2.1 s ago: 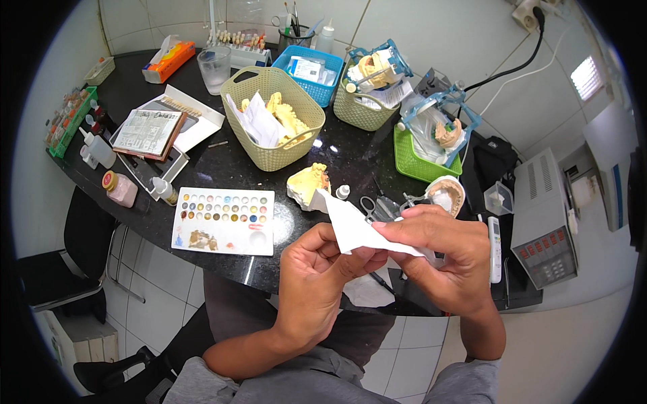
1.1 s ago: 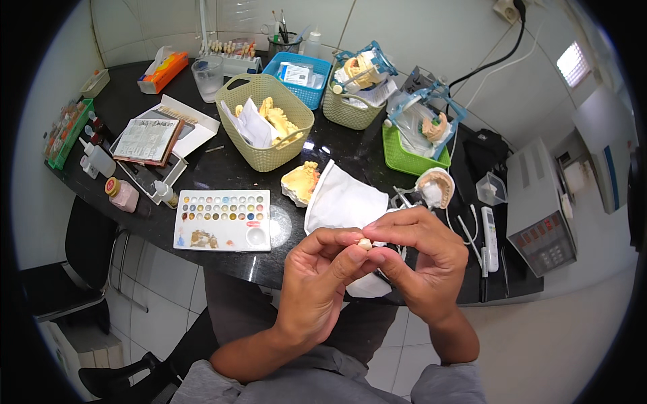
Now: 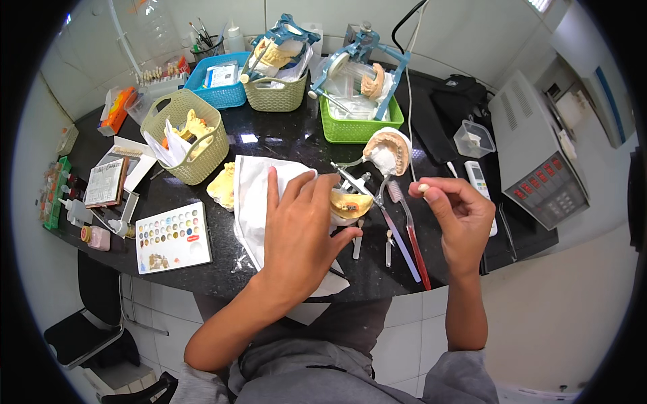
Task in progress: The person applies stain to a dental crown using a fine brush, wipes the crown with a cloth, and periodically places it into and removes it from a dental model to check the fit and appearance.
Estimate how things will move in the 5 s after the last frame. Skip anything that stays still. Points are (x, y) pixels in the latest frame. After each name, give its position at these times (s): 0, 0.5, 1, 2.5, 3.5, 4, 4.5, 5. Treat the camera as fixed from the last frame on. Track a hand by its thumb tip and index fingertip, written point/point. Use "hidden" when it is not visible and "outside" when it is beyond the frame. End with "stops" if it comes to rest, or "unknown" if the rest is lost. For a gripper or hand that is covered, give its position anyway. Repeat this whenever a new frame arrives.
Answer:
small ivory dental crown: (423, 188) (473, 173) (466, 276) (391, 312) (394, 312) (404, 314) (404, 302) (389, 280)
dental model on metal articulator: (354, 200) (373, 182) (367, 305) (313, 348) (322, 345) (329, 341) (337, 338) (321, 316)
left hand: (347, 228)/(337, 183) (371, 208)/(368, 165) (381, 320)/(349, 217) (352, 356)/(297, 258) (361, 362)/(298, 242) unknown
right hand: (427, 189)/(423, 180) (477, 175)/(469, 166) (480, 287)/(465, 255) (407, 329)/(387, 287) (413, 324)/(398, 301) (423, 326)/(410, 305) (424, 314)/(405, 289) (399, 297)/(386, 265)

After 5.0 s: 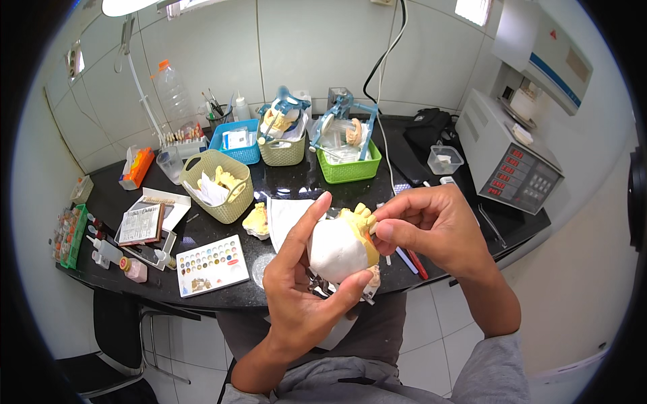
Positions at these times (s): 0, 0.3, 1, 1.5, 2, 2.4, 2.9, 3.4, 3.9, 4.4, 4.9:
small ivory dental crown: (374, 227) (371, 224) (436, 225) (441, 249) (420, 251) (379, 271) (332, 286) (286, 315) (260, 315) (247, 325) (256, 324)
dental model on metal articulator: (342, 246) (339, 244) (291, 168) (318, 183) (317, 197) (310, 210) stops
fine brush with dark handle: hidden hidden (339, 269) (339, 269) (339, 269) (339, 269) (339, 269) (336, 266) (231, 112) (176, 134) (215, 174)
left hand: (371, 274)/(322, 195) (367, 271)/(319, 194) (312, 181)/(284, 145) (326, 193)/(310, 160) (321, 217)/(310, 193) (340, 252)/(334, 234) (328, 291)/(322, 279) (288, 317)/(282, 312) (258, 321)/(254, 313) (244, 327)/(248, 323) (253, 324)/(250, 320)
right hand: (380, 231)/(372, 224) (377, 227)/(370, 220) (441, 222)/(428, 215) (445, 254)/(437, 237) (421, 254)/(416, 243) (380, 274)/(375, 263) (339, 287)/(335, 277) (359, 272)/(348, 259) (219, 137)/(230, 134) (175, 153)/(184, 144) (254, 108)/(264, 104)

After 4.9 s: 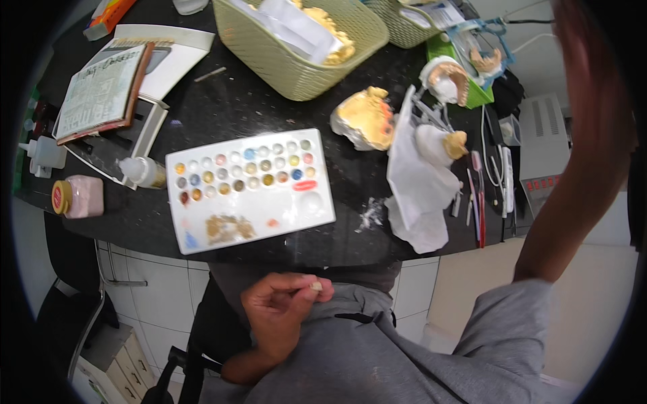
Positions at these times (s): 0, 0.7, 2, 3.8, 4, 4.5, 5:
small ivory dental crown: (316, 287) (349, 273) (360, 275) (367, 269) stops
fine brush with dark handle: (339, 4) (477, 278) (435, 260) (419, 293) stops
left hand: (311, 287)/(305, 278) (343, 277)/(343, 266) (353, 281)/(353, 269) (357, 275)/(358, 264) (357, 274)/(358, 264) unknown
right hand: (600, 61)/(564, 29) (449, 269)/(452, 261) (402, 249)/(415, 238) (384, 288)/(399, 278) stops

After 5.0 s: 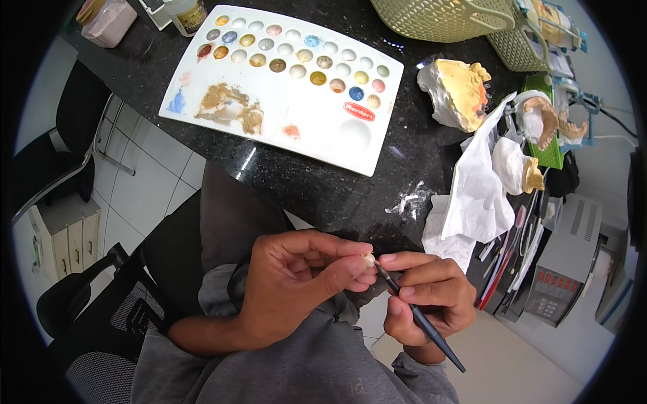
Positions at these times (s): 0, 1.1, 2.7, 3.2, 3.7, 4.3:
fine brush with dark handle: (420, 316) (418, 316) (426, 315) (429, 315) (433, 314) (423, 318)
right hand: (379, 293)/(404, 289) (376, 296)/(402, 291) (386, 299)/(408, 292) (387, 299)/(409, 293) (394, 298)/(414, 293) (388, 300)/(410, 296)

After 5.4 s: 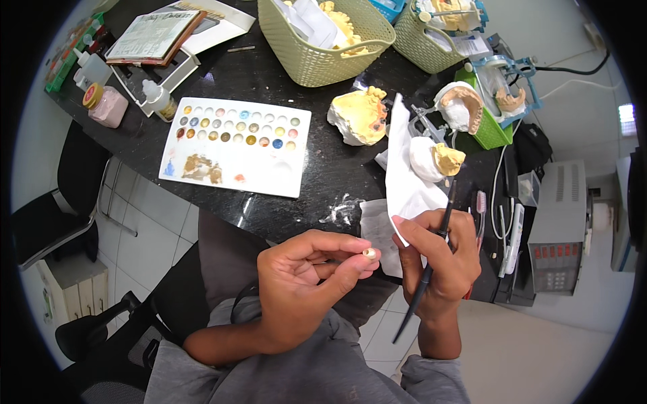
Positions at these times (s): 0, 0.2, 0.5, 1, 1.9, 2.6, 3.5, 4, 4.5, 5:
small ivory dental crown: (370, 252) (392, 245) (411, 237) (409, 235) hidden (413, 246) stops
large white wiping tissue: (409, 182) (417, 187) (422, 188) (419, 189) (414, 195) stops
fine brush with dark handle: (427, 271) (445, 270) (462, 267) (456, 275) (495, 325) (501, 311) (476, 269) (594, 104) (394, 190) (441, 160)
small black detachable brush tip: hidden hidden hidden hidden hidden hidden hidden (475, 301) (480, 276) (483, 254)
left hand: (360, 258)/(360, 243) (383, 252)/(382, 237) (398, 246)/(398, 229) (400, 246)/(399, 228) (388, 275)/(399, 265) (384, 243)/(386, 236) (495, 276)/(490, 267) (613, 121)/(558, 65) (421, 203)/(419, 186) (421, 177)/(444, 148)
right hand: (397, 242)/(401, 220) (404, 242)/(415, 219) (423, 238)/(438, 212) (421, 245)/(433, 236) (516, 294)/(510, 274) (492, 297)/(491, 287) (456, 305)/(455, 296) (480, 306)/(482, 303) (490, 242)/(492, 239) (438, 208)/(439, 200)

